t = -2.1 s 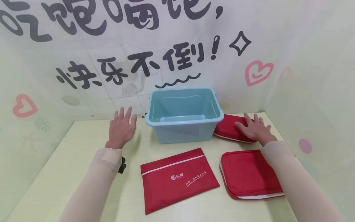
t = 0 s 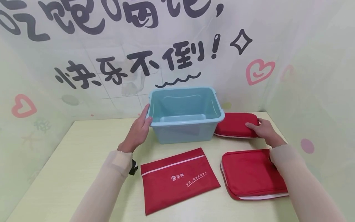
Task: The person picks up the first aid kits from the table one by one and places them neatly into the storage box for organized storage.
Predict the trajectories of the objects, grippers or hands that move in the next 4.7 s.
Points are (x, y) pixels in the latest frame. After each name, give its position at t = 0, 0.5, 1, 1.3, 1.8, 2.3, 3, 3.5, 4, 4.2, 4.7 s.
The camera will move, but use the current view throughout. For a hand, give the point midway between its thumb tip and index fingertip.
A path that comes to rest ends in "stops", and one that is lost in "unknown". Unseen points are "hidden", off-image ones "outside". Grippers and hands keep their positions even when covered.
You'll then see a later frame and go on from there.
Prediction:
small red hard-shell first aid case: (236, 125) (239, 122) (241, 119) (244, 113) (247, 104) (242, 96) (221, 95) (204, 96) (194, 97) (189, 98) (178, 102)

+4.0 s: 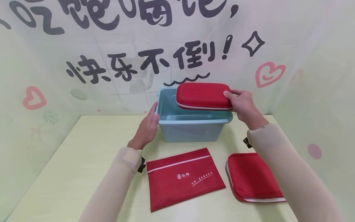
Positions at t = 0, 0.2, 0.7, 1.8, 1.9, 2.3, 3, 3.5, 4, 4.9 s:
small red hard-shell first aid case: (204, 97) (199, 98) (187, 102) (188, 110) (189, 111) (189, 117) stops
right hand: (222, 91) (218, 92) (206, 94) (201, 101) (200, 102) (204, 96) (238, 92) (246, 100) (253, 106) (264, 124)

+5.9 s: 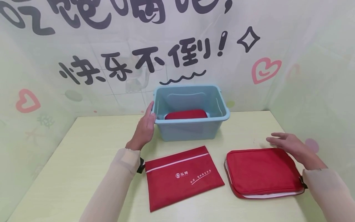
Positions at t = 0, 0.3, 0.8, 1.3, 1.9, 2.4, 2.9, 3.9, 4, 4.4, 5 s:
large red zippered first aid bag: (263, 173) (263, 173) (263, 173) (265, 172) (265, 172) (263, 172) (264, 170) (263, 157) (263, 156) (263, 150) (260, 139)
right hand: (264, 137) (264, 144) (266, 148) (269, 153) (269, 154) (269, 150) (268, 146) (272, 136) (272, 135) (273, 129) (271, 119)

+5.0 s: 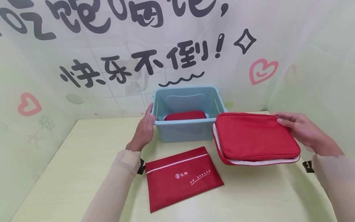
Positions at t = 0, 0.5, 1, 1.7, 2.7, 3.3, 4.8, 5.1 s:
large red zippered first aid bag: (256, 138) (248, 128) (231, 114) (208, 102) (196, 102) (191, 105) (186, 112) (186, 112)
right hand: (268, 119) (261, 111) (249, 100) (229, 88) (216, 85) (207, 86) (216, 83) (223, 89)

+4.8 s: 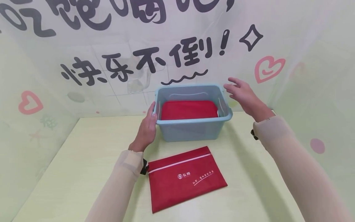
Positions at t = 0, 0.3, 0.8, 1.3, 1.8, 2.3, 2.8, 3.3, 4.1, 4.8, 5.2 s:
right hand: (221, 82) (227, 87) (232, 98) (229, 112) (224, 125) (216, 133) (213, 140) (206, 143) (201, 148) (197, 153) (196, 153)

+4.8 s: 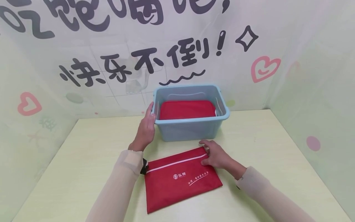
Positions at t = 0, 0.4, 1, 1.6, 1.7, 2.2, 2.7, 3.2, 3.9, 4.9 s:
flat red pouch with white logo: (181, 178) (181, 177) (181, 177) (181, 175) (182, 176) (184, 175) (195, 165) (199, 148) (203, 126) (197, 94)
right hand: (195, 152) (194, 152) (193, 153) (191, 154) (191, 154) (191, 150) (199, 140) (206, 124) (214, 101) (213, 76)

